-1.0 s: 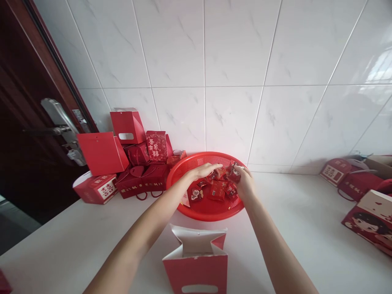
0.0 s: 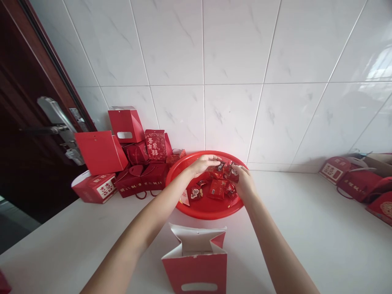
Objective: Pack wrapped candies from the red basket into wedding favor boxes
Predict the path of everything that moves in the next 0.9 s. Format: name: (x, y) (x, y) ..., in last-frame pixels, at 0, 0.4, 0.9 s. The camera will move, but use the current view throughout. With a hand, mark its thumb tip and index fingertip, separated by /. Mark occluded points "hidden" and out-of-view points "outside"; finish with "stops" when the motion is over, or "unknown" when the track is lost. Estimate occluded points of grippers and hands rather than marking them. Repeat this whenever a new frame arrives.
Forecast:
left hand: (208, 164)/(211, 162) (222, 164)/(221, 160) (223, 165)/(224, 163)

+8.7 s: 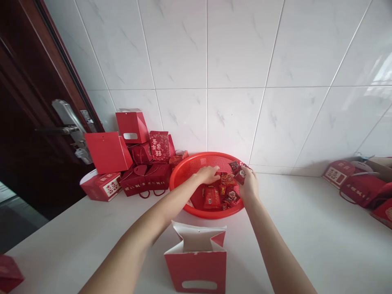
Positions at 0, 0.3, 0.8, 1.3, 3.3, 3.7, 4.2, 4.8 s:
large red and gold candy packet: (211, 198) (211, 198) (211, 198) (211, 198) (203, 186) (204, 183) (195, 174) (190, 172)
dark red wrapped candy: (241, 174) (241, 174) (241, 174) (241, 174) (225, 175) (214, 178) (213, 179) hidden
left hand: (220, 172)/(219, 168) (217, 165)/(215, 168) (218, 164)/(217, 162) (220, 178)/(225, 175) (207, 170)/(208, 178) (211, 175)/(207, 183) (200, 167)/(195, 176) (195, 166)/(192, 178)
right hand: (239, 164)/(244, 168) (240, 166)/(244, 168) (240, 166)/(243, 168) (240, 164)/(244, 168) (210, 174)/(216, 170) (206, 177)/(211, 177) (207, 183)/(214, 179) (195, 206)/(201, 208)

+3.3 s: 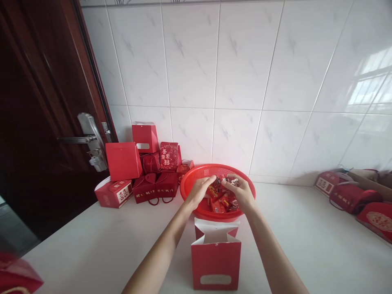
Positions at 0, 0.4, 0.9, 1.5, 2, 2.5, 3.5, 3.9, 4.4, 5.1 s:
large red and gold candy packet: (213, 191) (213, 188) (207, 180) (208, 176) (214, 171) (213, 173) (205, 174) (202, 178) (210, 181) (222, 182)
dark red wrapped candy: (233, 181) (223, 183) (227, 183) hidden hidden hidden hidden hidden hidden hidden
small black and white wrapped candy: hidden hidden hidden (211, 177) (219, 177) (225, 180) (224, 193) (217, 229) hidden hidden
left hand: (217, 177)/(217, 184) (220, 181)/(216, 189) (213, 174)/(208, 182) (213, 172)/(210, 181) (220, 176)/(220, 180) (221, 178)/(220, 188) (211, 175)/(213, 176) (207, 182)/(211, 177) (212, 185)/(209, 155) (210, 192)/(205, 189)
right hand: (221, 180)/(224, 177) (218, 183)/(220, 183) (223, 185)/(227, 183) (216, 203)/(220, 205) (219, 184)/(226, 180) (231, 177)/(237, 183) (231, 192)/(230, 189) (226, 222)/(220, 229) (225, 188)/(230, 181) (229, 186)/(231, 182)

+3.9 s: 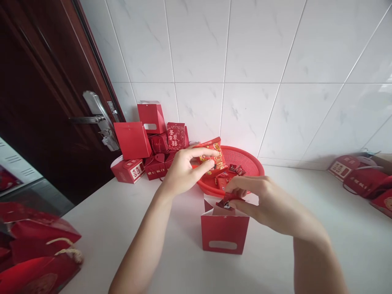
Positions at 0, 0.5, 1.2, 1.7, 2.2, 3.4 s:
red favor box with window: (224, 228) (224, 228) (224, 228) (226, 218) (219, 214) (225, 214)
large red and gold candy packet: (210, 156) (218, 159) (231, 160) (229, 176) (232, 165) (225, 178)
left hand: (215, 160)/(220, 155) (221, 162)/(218, 132) (219, 169)/(214, 166) (216, 205)/(225, 195) (218, 180)/(223, 180) (219, 190)/(228, 187)
right hand: (234, 198)/(228, 204) (235, 165)/(240, 159) (239, 163)/(241, 160) (238, 179)/(245, 182) (238, 168)/(240, 170) (236, 178)/(231, 179)

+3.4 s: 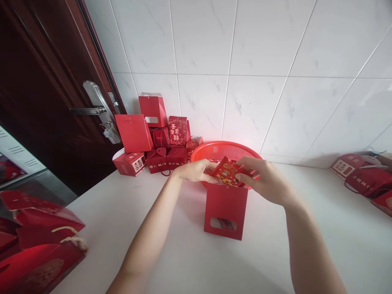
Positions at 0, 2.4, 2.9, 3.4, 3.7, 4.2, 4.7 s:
red favor box with window: (226, 208) (232, 225) (232, 224) (239, 221) (243, 233) (235, 225) (238, 208)
left hand: (221, 185)/(230, 182) (226, 187)/(245, 183) (229, 185)/(244, 189) (236, 184)/(240, 190) (240, 177)/(247, 179) (241, 182)/(249, 183) (244, 172)/(252, 170)
right hand: (239, 173)/(234, 174) (211, 211)/(213, 193) (212, 206)/(214, 190) unknown

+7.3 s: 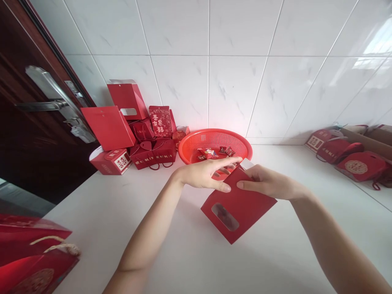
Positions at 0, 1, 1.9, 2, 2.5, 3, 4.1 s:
red favor box with window: (238, 203) (232, 211) (239, 204) (239, 202) (241, 205) (240, 204) (242, 198)
left hand: (232, 190)/(244, 158) (220, 195)/(244, 167) (223, 189)/(243, 171) (224, 191)/(242, 172) (226, 196)/(240, 178) (224, 197)/(241, 176) (225, 193)/(242, 173)
right hand: (235, 188)/(254, 191) (226, 194)/(222, 196) (221, 181)/(220, 188) (222, 184)/(221, 188) (230, 206)/(228, 201) (233, 214)/(222, 197) (237, 212)/(245, 201)

